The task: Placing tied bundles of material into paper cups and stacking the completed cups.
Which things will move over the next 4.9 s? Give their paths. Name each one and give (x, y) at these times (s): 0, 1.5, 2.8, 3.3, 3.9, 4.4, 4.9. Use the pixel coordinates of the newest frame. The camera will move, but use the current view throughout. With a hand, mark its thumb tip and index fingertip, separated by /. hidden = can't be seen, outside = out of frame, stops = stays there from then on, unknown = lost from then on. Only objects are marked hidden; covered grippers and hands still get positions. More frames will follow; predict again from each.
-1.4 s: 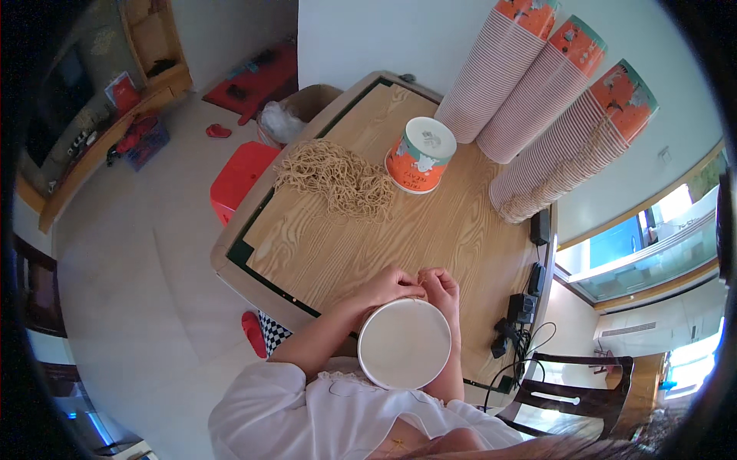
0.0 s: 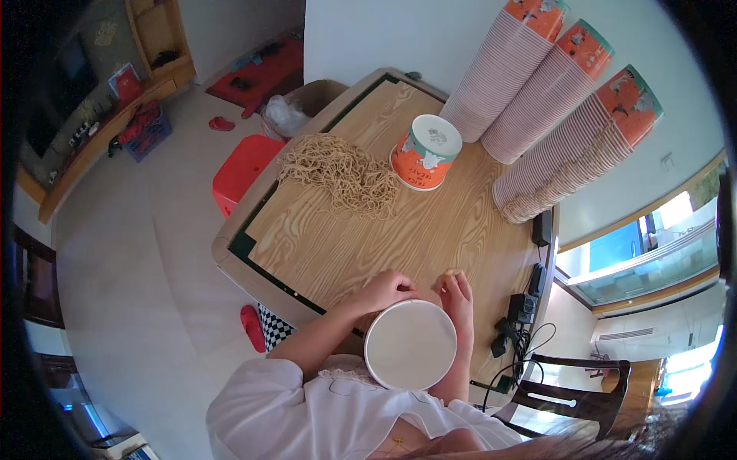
piece of tan twine: (433, 286) (418, 291) (418, 299) (413, 293) stops
left hand: (418, 298)/(413, 297) (413, 299)/(416, 294) (414, 298)/(417, 297) (409, 296)/(412, 295) stops
right hand: (448, 275)/(445, 279) (421, 280)/(420, 287) (424, 292)/(424, 296) (423, 289)/(421, 284) (420, 294)/(419, 288) (419, 295)/(415, 291) (412, 297)/(409, 297)

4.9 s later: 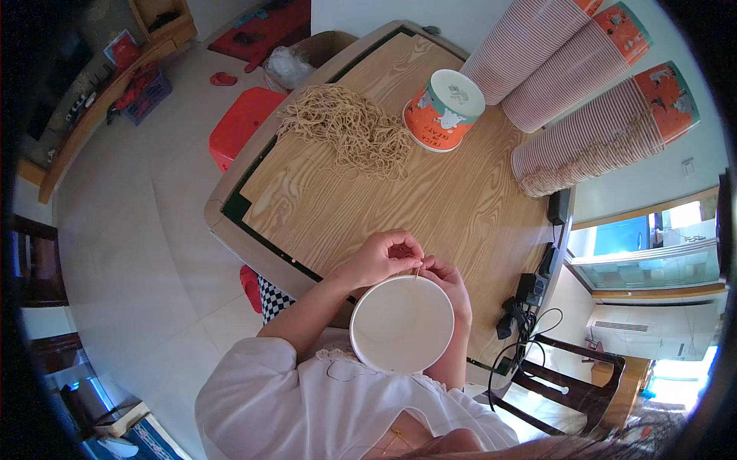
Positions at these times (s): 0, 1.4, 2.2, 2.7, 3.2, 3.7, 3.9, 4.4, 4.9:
left hand: (417, 264)/(418, 259) (415, 253)/(416, 256) (418, 255)/(416, 262) (415, 255)/(422, 258) (419, 255)/(420, 260) (419, 248)/(422, 260) (417, 255)/(424, 258) (421, 262)/(423, 259) (424, 268)/(426, 263)
right hand: (420, 270)/(417, 270) (428, 266)/(426, 270) (425, 268)/(423, 269) (429, 267)/(429, 266) (429, 266)/(429, 266) (425, 268)/(425, 269) (431, 268)/(431, 268) stops

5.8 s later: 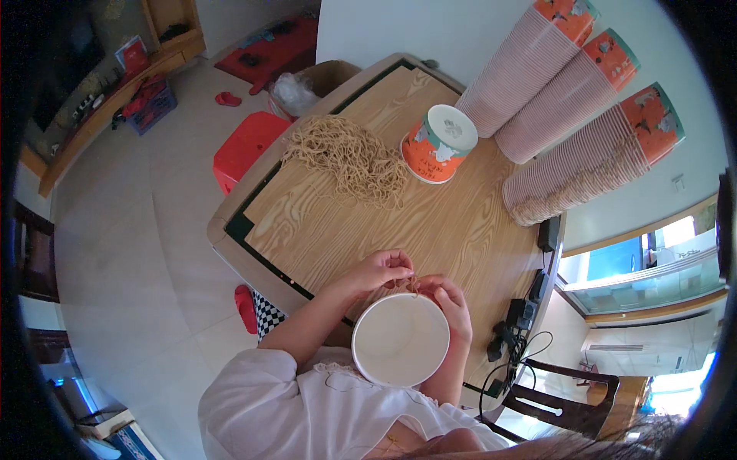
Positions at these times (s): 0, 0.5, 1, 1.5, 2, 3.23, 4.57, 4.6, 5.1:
right hand: (435, 288)/(424, 284) (439, 292)/(416, 293) (438, 293)/(420, 293) (433, 291)/(423, 289) (412, 291)/(415, 284) (420, 286)/(424, 281) (426, 278)/(427, 276) stops

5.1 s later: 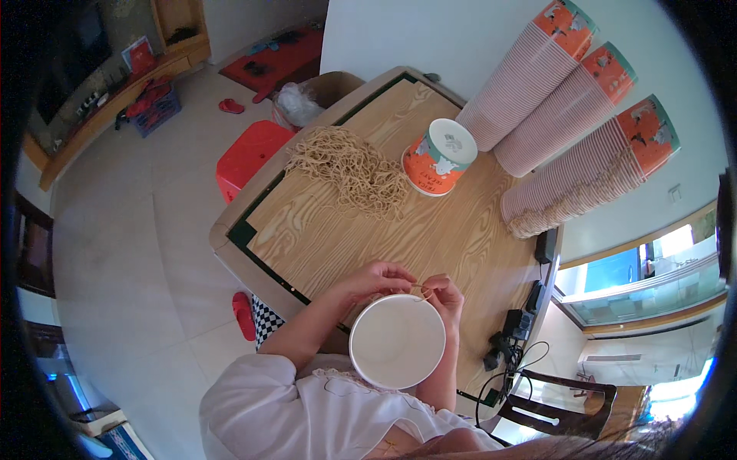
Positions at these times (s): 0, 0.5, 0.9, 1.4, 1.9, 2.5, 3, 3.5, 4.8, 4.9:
left hand: (409, 285)/(413, 283) (414, 287)/(418, 284) (404, 283)/(406, 281) (406, 282)/(408, 279) (396, 268)/(397, 257) (413, 291)/(413, 281) (414, 288)/(418, 280) (414, 285)/(416, 280) stops
right hand: (425, 289)/(427, 289) (424, 291)/(426, 289) (413, 286)/(417, 282) (414, 286)/(417, 286) (418, 293)/(420, 290) (416, 287)/(418, 284) (418, 289)/(421, 284) (416, 290)/(420, 287) (418, 308)/(419, 301) (420, 309)/(422, 300)

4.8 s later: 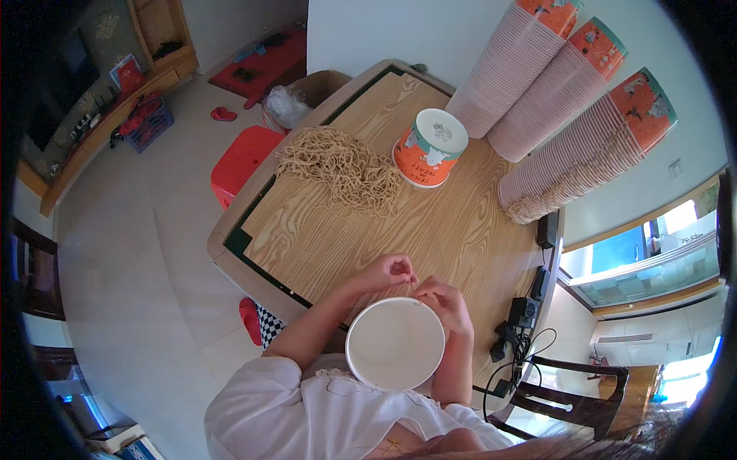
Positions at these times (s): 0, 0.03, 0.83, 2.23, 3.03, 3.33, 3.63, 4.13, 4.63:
orange paper bucket with white interior: (395, 344) (395, 343) (437, 285) (420, 315) (408, 303) (408, 303) (408, 303) (404, 303) (412, 306)
piece of tan twine: (413, 289) (413, 287) (392, 269) (454, 301) (409, 306) (406, 306) (402, 307) (393, 308) (425, 313)
left hand: (410, 278)/(410, 275) (409, 277)/(409, 274) (380, 262)/(398, 246) (442, 304)/(452, 285) (382, 314)/(380, 307) (368, 343)/(377, 329) (363, 340)/(366, 329) (337, 326)/(337, 318) (358, 318)/(349, 305)
right hand: (417, 304)/(418, 296) (420, 304)/(421, 295) (436, 338)/(432, 331) (455, 314)/(456, 311) (439, 312)/(440, 306) (431, 310)/(434, 305) (430, 311)/(431, 306) (431, 311)/(432, 305) (492, 304)/(494, 304)

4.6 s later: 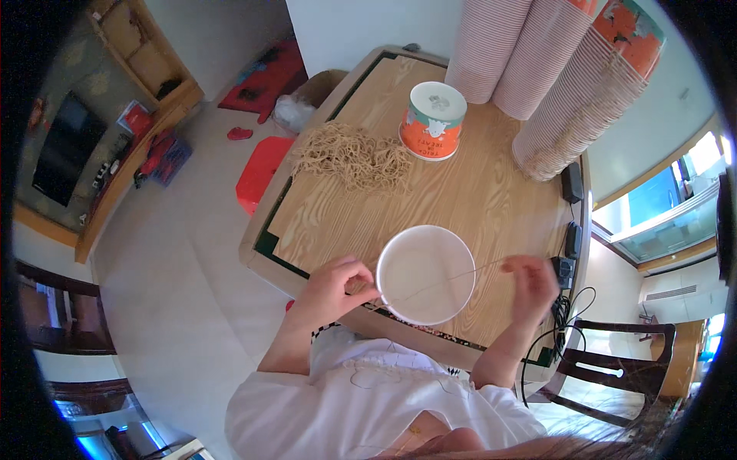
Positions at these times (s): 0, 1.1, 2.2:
piece of tan twine: (443, 282) (452, 247) hidden
left hand: (379, 295)/(369, 284) (390, 322)/(389, 313) (386, 313)/(385, 310)
right hand: (513, 264)/(515, 263) (530, 210)/(539, 204) (599, 424)/(587, 430)

